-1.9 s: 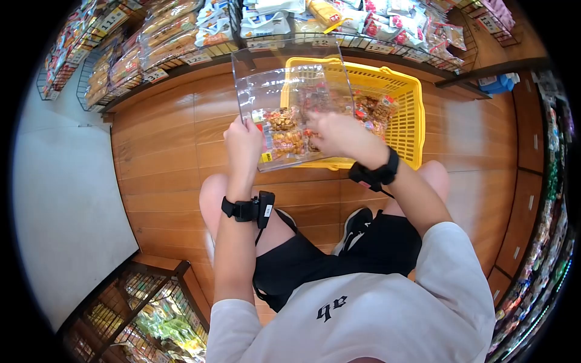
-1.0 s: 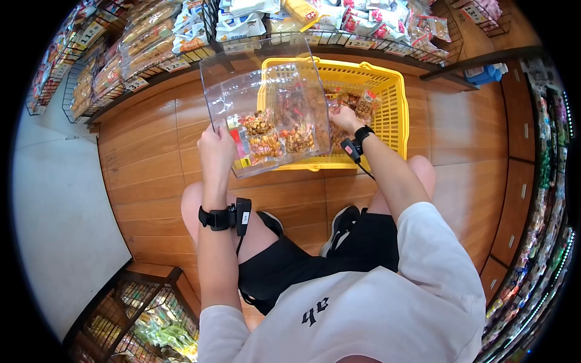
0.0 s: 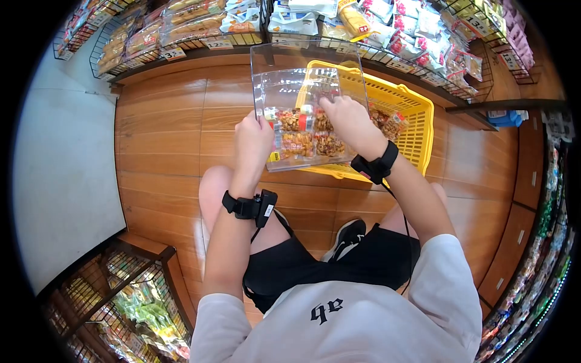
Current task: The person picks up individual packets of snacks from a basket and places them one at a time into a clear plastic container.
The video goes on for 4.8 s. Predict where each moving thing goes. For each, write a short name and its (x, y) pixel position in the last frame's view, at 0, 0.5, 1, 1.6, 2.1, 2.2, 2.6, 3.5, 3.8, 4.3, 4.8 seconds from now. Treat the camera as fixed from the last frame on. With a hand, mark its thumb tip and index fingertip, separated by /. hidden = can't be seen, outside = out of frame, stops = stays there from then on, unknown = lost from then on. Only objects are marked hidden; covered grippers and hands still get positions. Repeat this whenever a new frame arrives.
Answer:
clear snack packet: (323, 120) (332, 121) (332, 121) (328, 123) (329, 125) (326, 122) (320, 123) (336, 122) (335, 122) (333, 123) (328, 125)
clear snack packet: hidden hidden (364, 143) (378, 146) (301, 85) (295, 88) (288, 96) (299, 93) (297, 93) stops
clear snack packet: hidden hidden hidden hidden hidden hidden hidden (378, 122) (373, 120) (377, 88) (325, 92)
left hand: (262, 115)/(264, 121) (264, 113)/(265, 119) (267, 116)/(269, 123) (266, 118)/(268, 121) (269, 119)/(271, 121) (268, 118)/(270, 120) (269, 117)/(271, 117) (273, 118)/(276, 122) (269, 117)/(272, 119) (271, 118)/(275, 119) (271, 114)/(270, 117)
right hand: (334, 118)/(330, 108) (418, 81)/(419, 79) (363, 130)/(369, 139) (384, 136)/(383, 136) (303, 86)/(302, 78) (298, 86)/(297, 74) (293, 90)/(285, 85) (367, 142)/(364, 135) (370, 127)/(374, 117) (381, 90)/(393, 64) (322, 85)/(322, 78)

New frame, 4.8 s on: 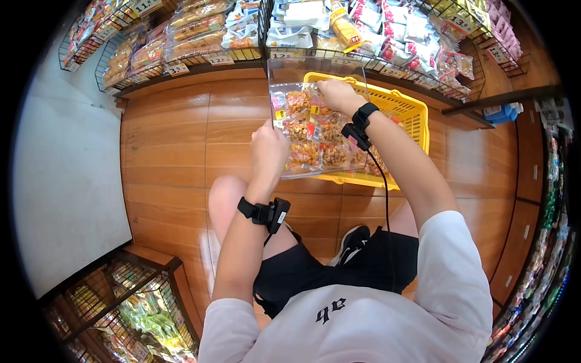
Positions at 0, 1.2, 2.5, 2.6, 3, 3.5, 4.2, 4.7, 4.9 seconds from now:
clear snack packet: hidden (378, 156) (302, 153) stops
clear snack packet: hidden hidden hidden hidden (366, 150) (382, 148) (338, 142) (334, 152) (340, 152)
right hand: (322, 96)/(322, 89) (383, 154)/(383, 151) (387, 117)/(393, 121) (381, 138)/(384, 139) (359, 155)/(367, 144) (393, 144)/(395, 142) (352, 140)/(345, 128) (341, 147)/(340, 143) (331, 135)/(329, 123)

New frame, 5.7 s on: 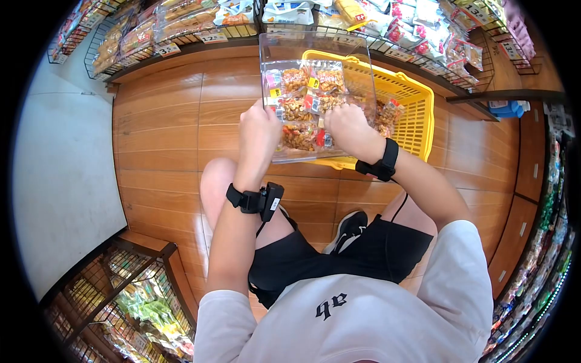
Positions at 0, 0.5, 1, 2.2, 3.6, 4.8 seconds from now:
clear snack packet: hidden hidden hidden (384, 138) (383, 124) (329, 90)
right hand: (338, 128)/(336, 124) (350, 120)/(336, 98) (331, 128)/(328, 125) (382, 145)/(388, 143) (394, 122)/(391, 122) (327, 96)/(327, 82)

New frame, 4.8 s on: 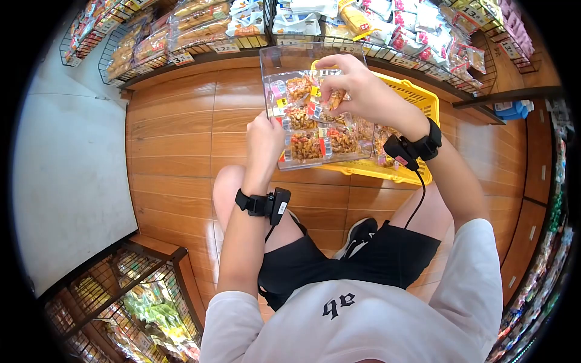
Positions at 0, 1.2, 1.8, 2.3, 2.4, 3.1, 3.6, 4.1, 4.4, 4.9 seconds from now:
clear snack packet: (332, 97) (294, 114) stops
clear snack packet: hidden hidden (381, 146) (383, 129) (383, 127) (426, 98) (315, 108) (335, 115) stops
clear snack packet: hidden hidden hidden hidden hidden hidden hidden hidden (388, 152) (384, 138)
right hand: (331, 103)/(329, 89) (309, 101)/(307, 93) (382, 154)/(386, 144) (382, 150)/(380, 133) (382, 145)/(379, 135) (428, 96)/(424, 74) (328, 103)/(319, 98) (419, 51)/(419, 47) (390, 162)/(389, 158) (394, 141)/(395, 137)

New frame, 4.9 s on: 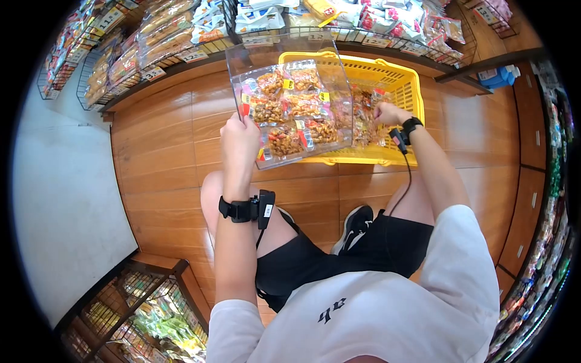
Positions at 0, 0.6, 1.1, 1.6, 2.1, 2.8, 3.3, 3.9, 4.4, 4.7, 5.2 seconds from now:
clear snack packet: (306, 106) (305, 105) (294, 103) (305, 102) stops
clear snack packet: (366, 122) (302, 64) (260, 83) (261, 80) (265, 78) (263, 80) stops
clear snack packet: hidden hidden hidden hidden (372, 121) (378, 123) (288, 70) (300, 75) stops
clear snack packet: hidden hidden hidden hidden hidden hidden hidden hidden (342, 125) (341, 119) (388, 95)
right hand: (377, 123)/(378, 119) (316, 75)/(318, 54) (261, 78)/(269, 64) (387, 24)/(388, 33) (369, 124)/(380, 119) (393, 124)/(388, 119) (300, 70)/(294, 60) (383, 54)/(390, 56) (326, 122)/(327, 131) (342, 120)/(341, 117) (413, 91)/(413, 88)

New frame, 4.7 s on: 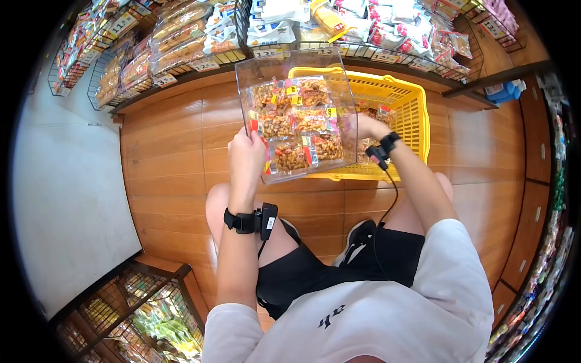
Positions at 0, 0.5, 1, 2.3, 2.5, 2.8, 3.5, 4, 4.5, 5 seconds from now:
clear snack packet: (314, 121) (312, 120) hidden (312, 123) (313, 124) (313, 123) (313, 122) (305, 123) (301, 122) hidden
clear snack packet: (348, 134) (393, 115) (289, 125) (285, 157) stops
clear snack packet: hidden hidden hidden hidden hidden (355, 127) (384, 116) (345, 135) (326, 143) (312, 150)
right hand: (348, 136)/(347, 133) (417, 112)/(417, 109) (317, 122)/(312, 118) (404, 69)/(405, 58) (374, 95)/(377, 100) (347, 131)/(353, 128) (387, 120)/(386, 112) (348, 139)/(346, 141) (326, 139)/(312, 122) (324, 154)/(293, 134)

